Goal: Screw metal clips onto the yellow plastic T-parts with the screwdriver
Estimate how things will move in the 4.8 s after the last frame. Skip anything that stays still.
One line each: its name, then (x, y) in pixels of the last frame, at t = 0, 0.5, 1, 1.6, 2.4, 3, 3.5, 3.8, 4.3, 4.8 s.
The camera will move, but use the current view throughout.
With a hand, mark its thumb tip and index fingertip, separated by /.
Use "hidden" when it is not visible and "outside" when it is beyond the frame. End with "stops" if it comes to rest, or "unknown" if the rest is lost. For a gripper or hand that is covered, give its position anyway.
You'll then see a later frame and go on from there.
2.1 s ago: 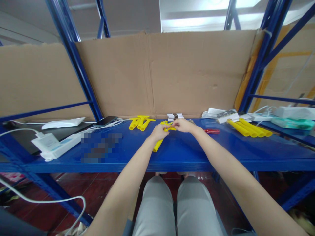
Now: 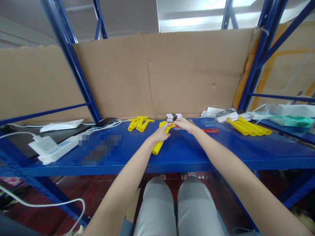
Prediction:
yellow plastic T-part: (160, 142) (163, 135) (163, 136) (163, 137) (162, 136) stops
left hand: (170, 135)/(172, 126) (172, 127)/(169, 119) (171, 128)/(169, 119) (173, 129)/(171, 121) (173, 127)/(171, 122) (171, 128)/(172, 124) (170, 128)/(173, 124) (171, 128)/(173, 123) (170, 126)/(172, 122) (170, 126)/(172, 120)
right hand: (172, 123)/(172, 126) (184, 121)/(183, 119) (182, 124)/(179, 123) (183, 125)/(182, 125) (171, 123)/(173, 122) (168, 122)/(172, 122) (167, 122)/(171, 123) (166, 121)/(170, 123) (166, 120)/(171, 121) (167, 119)/(171, 120)

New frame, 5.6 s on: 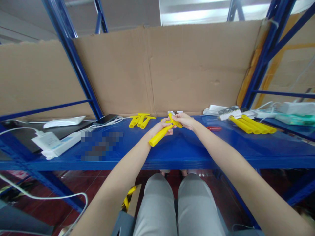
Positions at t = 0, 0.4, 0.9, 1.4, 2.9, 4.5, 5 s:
red-handled screwdriver: (208, 128) (208, 128) (208, 128) (208, 128) (209, 119) (201, 116) (197, 115)
left hand: (172, 124)/(174, 118) (174, 125)/(175, 119) (175, 128)/(175, 124) (173, 128)/(173, 124) (168, 125)/(165, 120) stops
right hand: (168, 118)/(172, 120) (169, 118)/(173, 120) (167, 123)/(172, 125) (166, 123)/(169, 127) (207, 120)/(209, 120) (200, 117)/(201, 116) (200, 113)/(198, 114)

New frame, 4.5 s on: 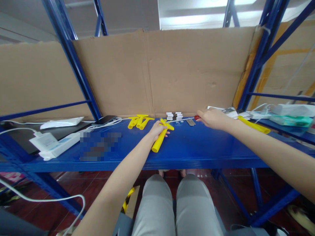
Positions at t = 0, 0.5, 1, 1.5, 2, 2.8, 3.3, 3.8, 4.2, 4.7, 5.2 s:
yellow plastic T-part: (160, 138) (161, 137) (157, 135) (153, 131) stops
red-handled screwdriver: (198, 117) (194, 116) (194, 114) (191, 120) (191, 121) (191, 122) (191, 123) (191, 123) (191, 124) stops
left hand: (167, 127)/(166, 123) (167, 127)/(165, 122) (162, 122)/(161, 117) (159, 117)/(156, 111) (159, 118)/(157, 114) (158, 120)/(157, 116) (157, 121)/(157, 117) (158, 121)/(157, 117) (158, 121)/(158, 118) (157, 125)/(158, 120) (158, 125)/(158, 121)
right hand: (197, 118)/(199, 117) (198, 114)/(196, 116) (193, 116)/(195, 114) (189, 120)/(189, 120) (189, 122)/(188, 118) (188, 124)/(188, 122) (187, 124)/(188, 123) (188, 124)/(188, 123) (189, 125)/(189, 124) (188, 128)/(189, 126) (188, 129)/(189, 128)

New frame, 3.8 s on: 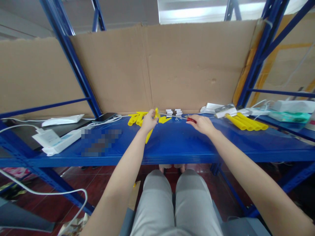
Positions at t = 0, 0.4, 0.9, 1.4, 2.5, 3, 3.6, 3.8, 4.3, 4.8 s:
right hand: (187, 121)/(187, 120) (188, 122)/(188, 121) (187, 124)/(188, 123) stops

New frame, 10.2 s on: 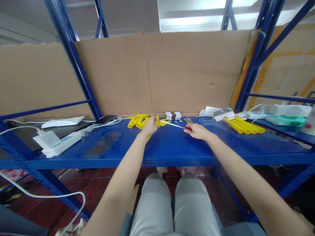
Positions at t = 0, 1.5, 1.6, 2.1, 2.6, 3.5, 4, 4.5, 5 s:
red-handled screwdriver: (188, 128) (197, 126) (197, 126) (197, 127) (196, 126) stops
right hand: (185, 130)/(186, 130) (196, 126)/(196, 125) (197, 126)/(196, 125) (196, 127)/(195, 126) (195, 126)/(194, 125) (192, 125)/(190, 123) (192, 126)/(190, 124) (185, 116)/(183, 114) (179, 111)/(180, 112)

